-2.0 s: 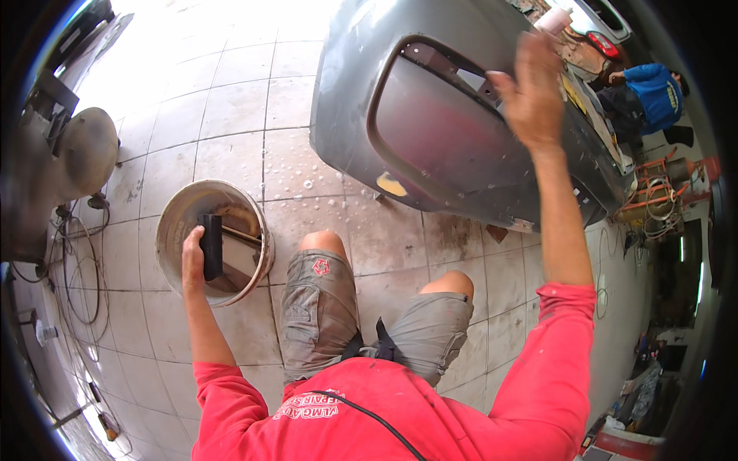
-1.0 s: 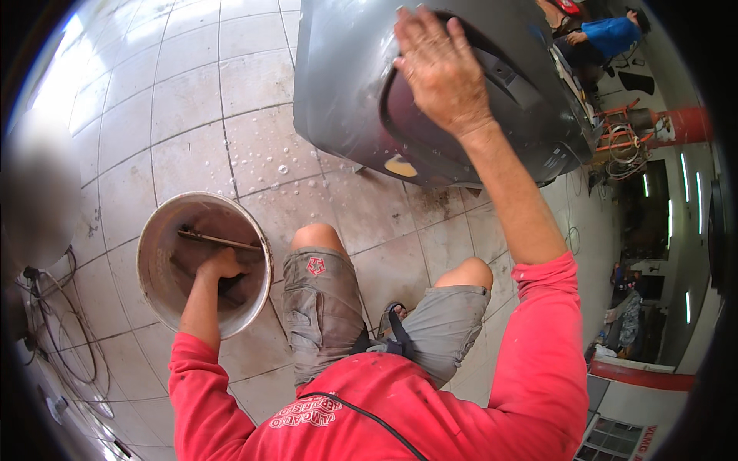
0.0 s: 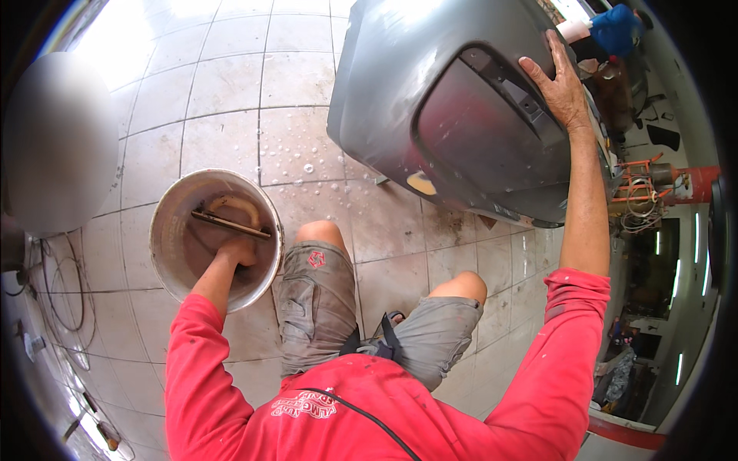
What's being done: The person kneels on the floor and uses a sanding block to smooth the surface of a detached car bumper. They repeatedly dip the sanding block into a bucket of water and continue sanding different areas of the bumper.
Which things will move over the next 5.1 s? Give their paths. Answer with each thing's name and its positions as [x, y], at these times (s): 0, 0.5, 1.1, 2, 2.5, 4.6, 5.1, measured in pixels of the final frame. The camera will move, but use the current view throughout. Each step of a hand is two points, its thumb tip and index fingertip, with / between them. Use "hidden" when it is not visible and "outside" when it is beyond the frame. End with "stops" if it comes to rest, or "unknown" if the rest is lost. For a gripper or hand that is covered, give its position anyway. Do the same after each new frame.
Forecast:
black sanding block with yellow edge: [276, 208] [328, 149] [391, 132] [385, 91] [384, 92] [338, 215] [345, 216]
dark flat sandpaper pad: hidden hidden hidden hidden hidden [333, 312] [338, 290]
left hand: [250, 263]/[246, 250] [352, 143]/[344, 109] [406, 135]/[378, 112] [407, 97]/[380, 72] [402, 101]/[381, 74] [326, 203]/[316, 208] [325, 315]/[322, 313]

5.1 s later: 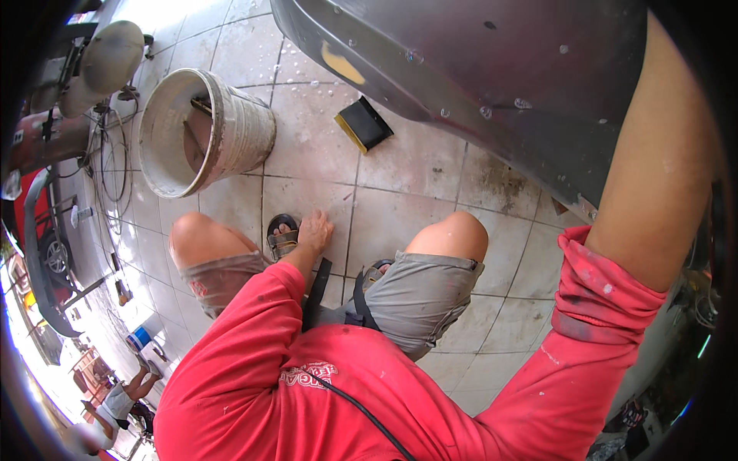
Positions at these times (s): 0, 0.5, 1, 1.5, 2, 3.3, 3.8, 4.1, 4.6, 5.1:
dark flat sandpaper pad: [315, 207] [309, 169] [183, 146] [200, 144] [214, 142] hidden outside hidden outside outside
left hand: [326, 233]/[325, 230] [307, 158]/[304, 157] [194, 133]/[194, 124] [246, 142]/[245, 126] [218, 143]/[222, 136] unknown

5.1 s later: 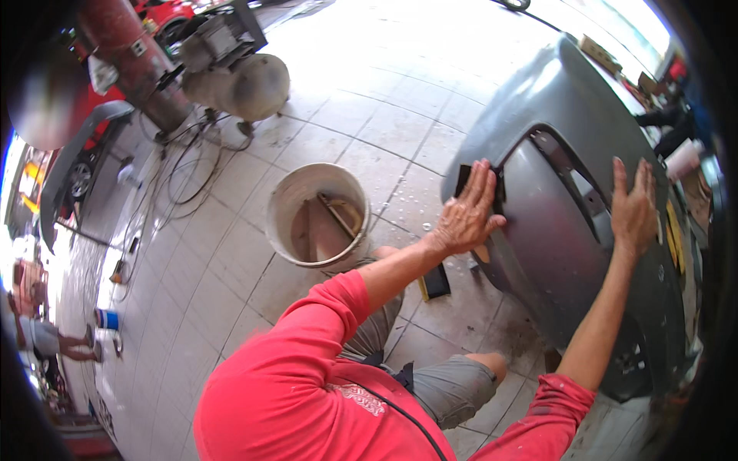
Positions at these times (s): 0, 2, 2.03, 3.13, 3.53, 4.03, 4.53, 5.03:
dark flat sandpaper pad: [480, 184] [538, 82] [542, 86] [471, 181] [469, 168] [480, 119] [495, 132] [486, 171]
left hand: [503, 220]/[490, 170] [537, 73]/[540, 65] [538, 94]/[536, 75] [498, 212]/[492, 165] [475, 183]/[489, 151] [490, 149]/[495, 110] [504, 157]/[507, 117] [512, 196]/[499, 146]
right hand: [617, 163]/[646, 158] [611, 162]/[644, 163] [609, 162]/[643, 163] [602, 158]/[642, 161] [594, 146]/[637, 154] [583, 135]/[627, 142] [605, 153]/[641, 163] [611, 165]/[648, 169]

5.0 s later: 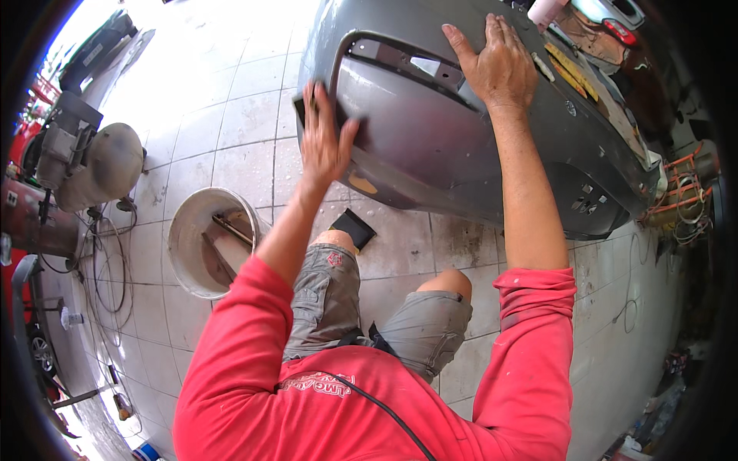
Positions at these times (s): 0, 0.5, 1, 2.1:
dark flat sandpaper pad: [316, 112] [304, 39] [417, 25] [312, 38]
left hand: [355, 119]/[317, 82] [361, 28]/[320, 14] [448, 60]/[419, 12] [353, 33]/[326, 19]
right hand: [442, 33]/[491, 17] [435, 30]/[485, 15] [451, 32]/[489, 20] [455, 71]/[502, 35]

